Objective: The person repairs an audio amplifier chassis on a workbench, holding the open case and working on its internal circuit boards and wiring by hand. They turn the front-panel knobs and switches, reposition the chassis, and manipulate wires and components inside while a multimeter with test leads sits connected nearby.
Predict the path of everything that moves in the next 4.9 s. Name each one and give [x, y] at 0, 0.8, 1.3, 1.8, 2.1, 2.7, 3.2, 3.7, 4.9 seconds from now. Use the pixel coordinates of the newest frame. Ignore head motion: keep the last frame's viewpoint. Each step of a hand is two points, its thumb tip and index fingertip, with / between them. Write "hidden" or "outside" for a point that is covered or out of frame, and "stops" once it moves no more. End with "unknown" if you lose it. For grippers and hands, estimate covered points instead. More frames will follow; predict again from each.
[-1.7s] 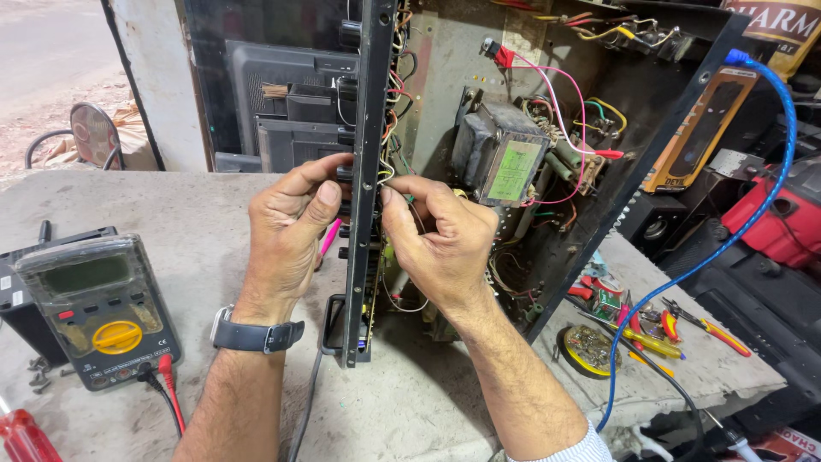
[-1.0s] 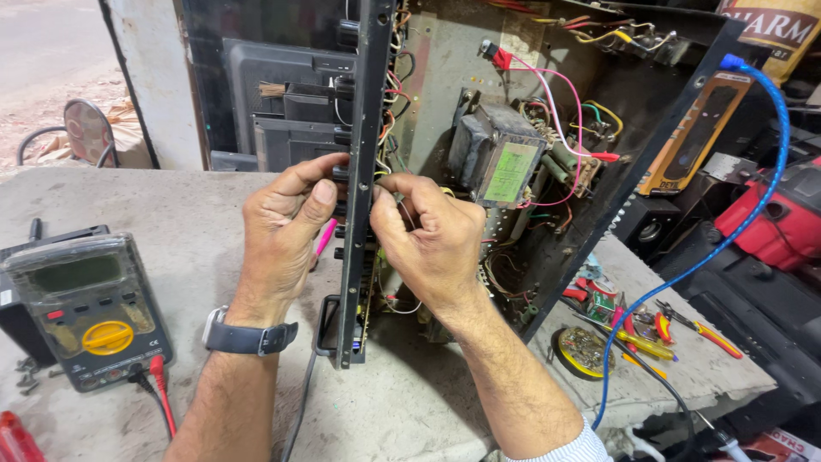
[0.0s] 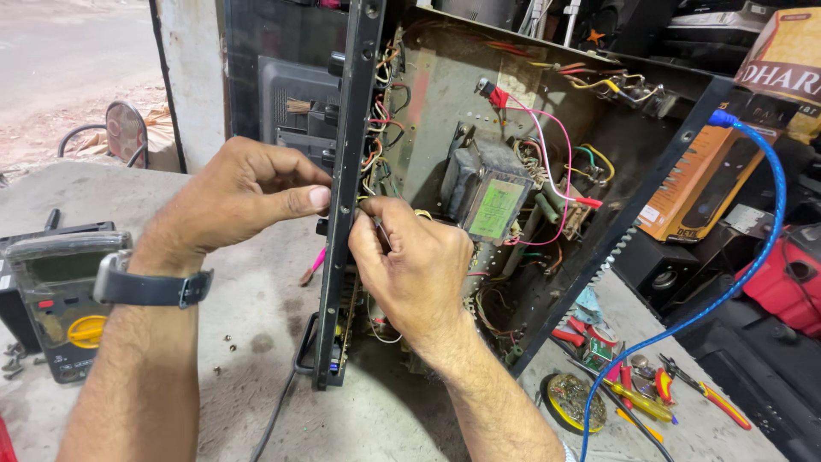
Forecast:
thin white wire: [384, 340] [333, 320] [321, 314] [310, 317] [306, 320] [291, 322] [297, 333] [305, 336] [288, 323]
large black knob: [327, 195] [303, 184] [282, 176] [266, 175] [265, 170] [206, 146] [202, 159] [202, 168] outside
large black knob: [323, 227] [323, 227] [323, 227] [323, 227] [323, 227] [323, 227] [323, 227] [323, 227] [204, 192]
left hand: [323, 199]/[334, 191] [314, 172]/[283, 196] [290, 177]/[281, 191] [269, 169]/[264, 192] [266, 175]/[271, 187] [257, 159]/[257, 173] [257, 187]/[271, 167] [267, 187]/[279, 176] [270, 203]/[258, 220]
right hand: [358, 213]/[369, 210] [332, 200]/[337, 197] [315, 195]/[320, 190] [295, 193]/[300, 185] [284, 189]/[294, 181] [287, 180]/[296, 173] [296, 188]/[302, 183] [300, 195]/[308, 191] [309, 176]/[312, 170]

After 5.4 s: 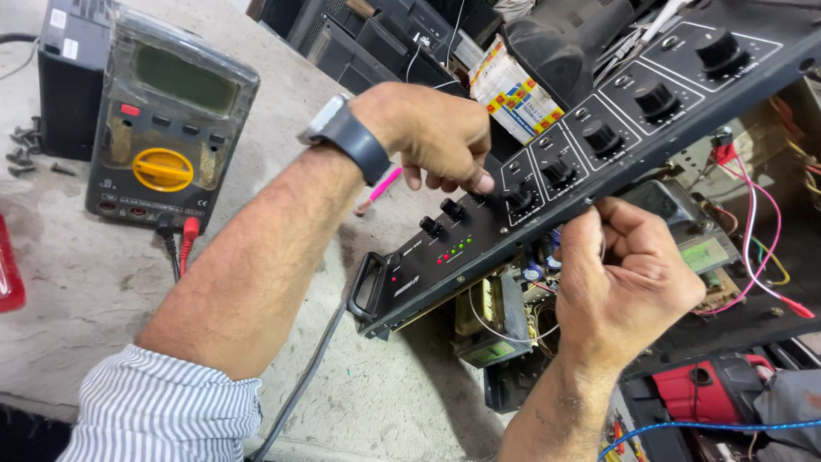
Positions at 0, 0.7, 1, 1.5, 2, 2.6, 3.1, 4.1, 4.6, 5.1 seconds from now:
thin white wire: [488, 326] [544, 337] [565, 345] [595, 362] [621, 376] [666, 398] [674, 400] [692, 407] [709, 418] [732, 430]
medium black knob: [485, 189] [517, 177] [527, 175] [546, 179] [582, 186] stops
small black knob: [452, 208] [452, 208] [452, 208] [452, 208] [527, 208] [544, 211] [554, 212] [563, 213] [574, 216] [579, 218]
small black knob: [430, 226] [430, 226] [430, 226] [430, 226] [430, 226] [430, 226] [430, 226] [430, 226] [430, 226] [517, 237]
left hand: [488, 190]/[457, 187] [506, 178]/[498, 157] [543, 156]/[496, 180] [546, 176]/[518, 172] [530, 204]/[501, 201] [547, 194]/[530, 182] [547, 219]/[536, 179] [548, 228]/[539, 195] [577, 211]/[539, 210] [558, 240]/[521, 201]
right hand: [589, 195]/[592, 199] [687, 162]/[690, 167] [723, 159]/[723, 169] [774, 173]/[771, 181] [813, 175]/[809, 183] outside outside outside outside outside

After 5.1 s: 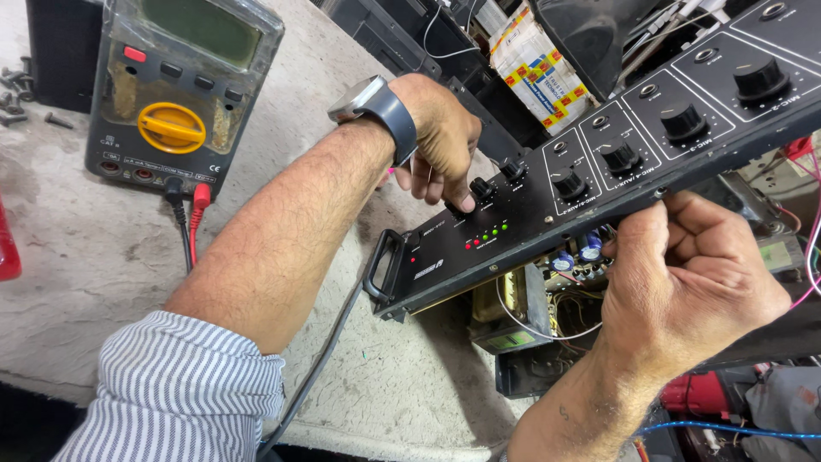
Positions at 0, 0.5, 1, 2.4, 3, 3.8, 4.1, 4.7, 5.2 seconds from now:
thin white wire: [518, 323] [531, 330] [542, 338] [707, 456] [727, 457] [726, 457] [731, 461] [726, 453] [723, 447]
small black knob: [457, 207] [469, 212] [491, 219] hidden hidden hidden hidden hidden hidden
left hand: [464, 207]/[446, 176] [458, 218]/[452, 195] [465, 207]/[440, 210] [501, 192]/[494, 176] [711, 62]/[677, 55] outside outside outside unknown
right hand: [656, 181]/[662, 189] [677, 192]/[680, 196] [672, 211]/[680, 207] [776, 301]/[772, 304] [793, 305]/[796, 302] [813, 306]/[816, 303] outside [814, 299]/outside [816, 291]/[801, 288]

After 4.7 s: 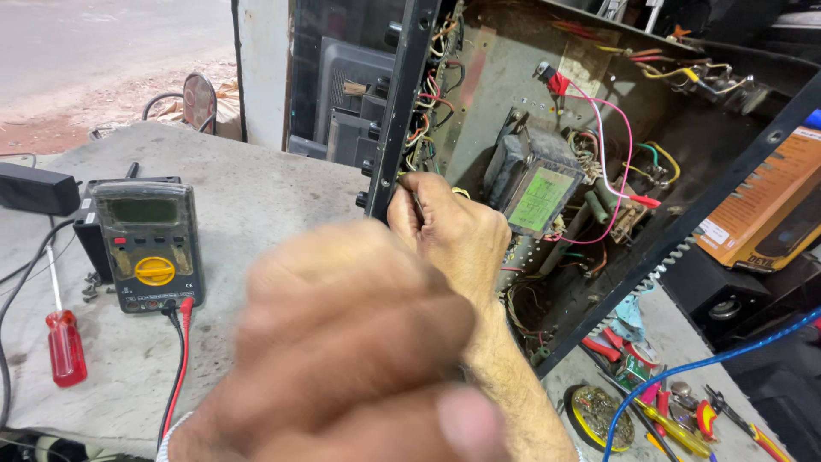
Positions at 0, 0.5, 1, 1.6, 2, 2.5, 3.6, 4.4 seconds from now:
thin white wire: [412, 319] [414, 316] [404, 309] [391, 290] [414, 281] [420, 285] stops
left hand: [485, 396]/[489, 335] [203, 215]/[238, 176] [196, 170]/[228, 149] [184, 93]/[213, 96] [271, 119]/[215, 31] [244, 91]/[222, 42] [259, 18]/outside outside
right hand: [399, 187]/[408, 183] [405, 182]/[410, 184] [397, 174]/[405, 175] [423, 167]/[430, 157] [417, 178]/[431, 180] [418, 171]/[430, 171] [413, 158]/[420, 143] [432, 137]/[437, 132]

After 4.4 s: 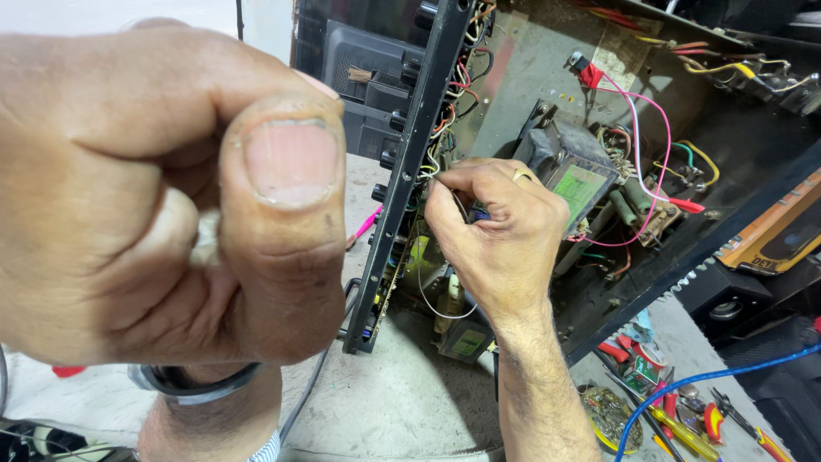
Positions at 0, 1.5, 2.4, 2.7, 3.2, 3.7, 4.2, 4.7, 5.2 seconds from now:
thin white wire: [430, 305] [423, 322] [412, 344] [382, 336] [379, 332] [405, 317] stops
large black knob: [380, 193] [380, 193] [362, 187] [360, 186] [356, 186] [367, 185] stops
left hand: [350, 160]/[326, 136] [299, 56]/[285, 98] [351, 224]/[361, 207] [347, 195]/[362, 192] [342, 181]/[355, 189] [354, 186]/[367, 188] [356, 185]/[369, 187] [359, 187]/[372, 183] [361, 194]/[375, 169]
right hand: [440, 185]/[444, 181] [438, 222]/[447, 213] [444, 249]/[456, 241] [422, 238]/[434, 223] [416, 200]/[427, 189] [422, 177]/[428, 172] stops

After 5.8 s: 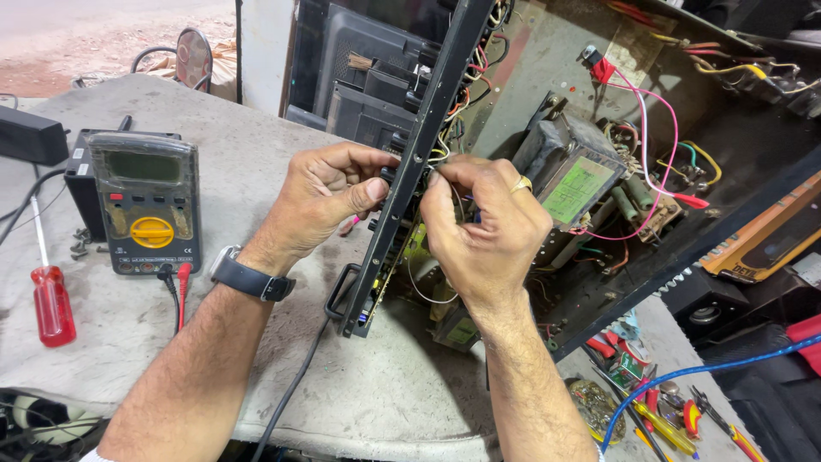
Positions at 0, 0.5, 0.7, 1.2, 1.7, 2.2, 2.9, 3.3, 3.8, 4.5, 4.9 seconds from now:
thin white wire: [418, 291] [412, 293] [410, 290] [406, 288] [404, 291] [402, 290] [395, 282] [385, 287] [382, 288] [390, 286] [391, 286]
large black knob: [387, 175] [385, 173] [386, 173] [385, 171] [383, 172] [381, 170] [380, 164] stops
left hand: [381, 186]/[393, 161] [379, 182]/[391, 159] [380, 182]/[390, 161] [376, 176]/[388, 160] [377, 182]/[388, 162] [377, 182]/[387, 160] [375, 175]/[386, 153] [373, 173]/[383, 149] [366, 162]/[376, 154] [367, 159]/[371, 158] [378, 148]/[365, 181]
right hand: [440, 177]/[446, 174] [419, 209]/[427, 204] [416, 204]/[425, 203] [413, 201]/[422, 200] [410, 202]/[417, 199] [410, 201]/[417, 194] [404, 194]/[411, 197] [395, 189]/[402, 193] stops

